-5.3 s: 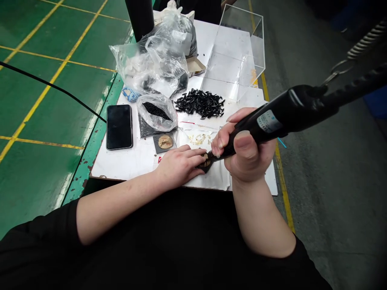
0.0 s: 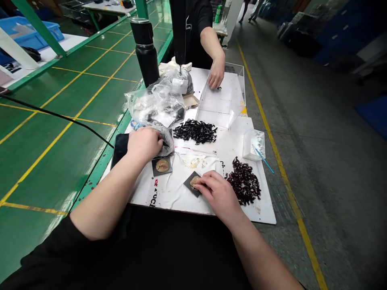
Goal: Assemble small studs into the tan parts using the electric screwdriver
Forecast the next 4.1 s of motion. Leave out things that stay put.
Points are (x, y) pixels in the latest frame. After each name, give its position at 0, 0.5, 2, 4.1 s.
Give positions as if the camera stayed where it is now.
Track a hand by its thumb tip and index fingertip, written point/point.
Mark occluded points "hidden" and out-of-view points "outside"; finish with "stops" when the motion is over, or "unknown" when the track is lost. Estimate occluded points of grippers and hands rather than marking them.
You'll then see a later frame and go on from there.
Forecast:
thin blue brush: (263, 159) (263, 159) (296, 156) (278, 158)
left hand: (162, 140)/(158, 142) (163, 140)/(162, 143) (186, 189)/(196, 190) (186, 176)/(194, 173)
right hand: (196, 184)/(195, 185) (202, 185)/(199, 185) (304, 164)/(307, 161) (283, 166)/(285, 159)

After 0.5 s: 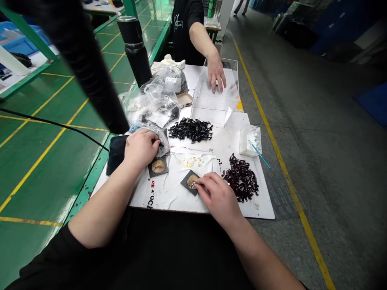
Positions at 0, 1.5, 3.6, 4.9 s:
thin blue brush: (261, 156) (289, 152) (273, 153) (258, 156)
left hand: (157, 141)/(156, 144) (181, 190)/(192, 190) (181, 176)/(189, 173) (180, 164)/(182, 166)
right hand: (198, 184)/(196, 184) (298, 158)/(301, 155) (279, 161)/(280, 154) (201, 122)/(200, 124)

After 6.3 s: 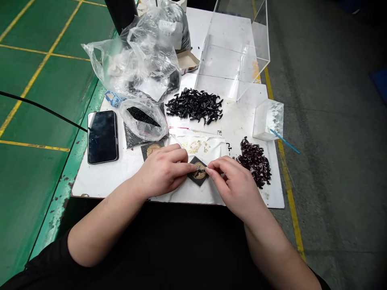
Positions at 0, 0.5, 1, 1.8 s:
right hand: (209, 169)/(208, 174) (207, 169)/(205, 172) (213, 156)/(210, 155) (216, 147)/(216, 152)

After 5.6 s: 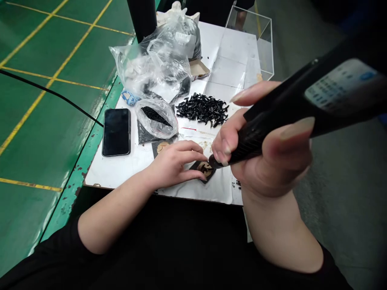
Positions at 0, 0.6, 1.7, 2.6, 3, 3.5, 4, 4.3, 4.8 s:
small dark red plastic piece: (205, 170) (205, 171) (207, 172) (203, 170) (203, 163) (240, 55) stops
small curved black plastic piece: (209, 168) hidden hidden (207, 169) (205, 161) (239, 57) stops
left hand: (208, 179)/(207, 165) (207, 179)/(205, 171) (205, 181)/(206, 171) (196, 157)/(192, 149) (173, 132)/(166, 128) (171, 129)/(162, 124) (161, 124)/(154, 122) (162, 127)/(159, 126) (163, 119)/(162, 120)

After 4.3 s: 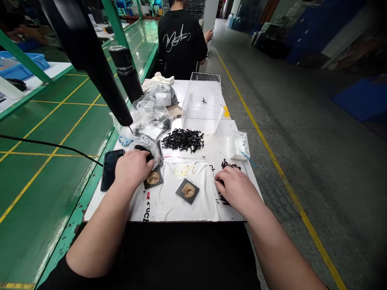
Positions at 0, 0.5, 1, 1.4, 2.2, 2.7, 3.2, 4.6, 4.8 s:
thin blue brush: (247, 159) (247, 159) (247, 159) (247, 159) (247, 159) (247, 159) (247, 159) (257, 156) (264, 154)
small dark red plastic piece: hidden (212, 168) (195, 186) (188, 192) stops
left hand: (151, 159)/(149, 159) (151, 153)/(151, 154) (149, 154)/(149, 153) (150, 159)/(153, 161) (149, 164)/(149, 166) (155, 170)/(157, 169) (181, 194)/(187, 198) (179, 178)/(186, 176) (182, 178)/(184, 175)
right hand: (218, 180)/(216, 180) (213, 171)/(212, 173) (198, 185)/(194, 187) (191, 192)/(189, 193) (191, 190)/(189, 193) (193, 190)/(191, 191) (214, 187)/(215, 189) (261, 159)/(265, 154) (278, 159)/(283, 156)

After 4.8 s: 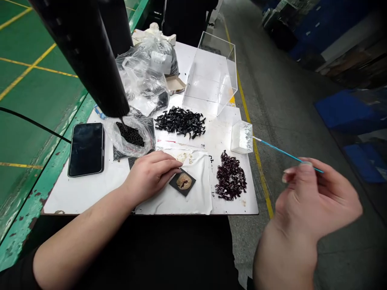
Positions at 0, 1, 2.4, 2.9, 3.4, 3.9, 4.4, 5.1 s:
thin blue brush: (287, 154) (226, 183) (219, 186) (275, 156) (265, 151) (257, 153) (249, 156) (249, 156)
left hand: (180, 169)/(182, 166) (179, 168)/(176, 169) (179, 170)/(177, 171) (179, 167)/(177, 169) (174, 160)/(168, 164) (170, 158)/(164, 160) (146, 147)/(152, 147) (157, 148)/(157, 152)
right hand: (299, 160)/(307, 159) (238, 183)/(246, 179) (231, 188)/(237, 184) (284, 165)/(292, 163) (268, 156)/(270, 153) (260, 159)/(263, 154) (202, 159)/(200, 155) (192, 134)/(192, 135)

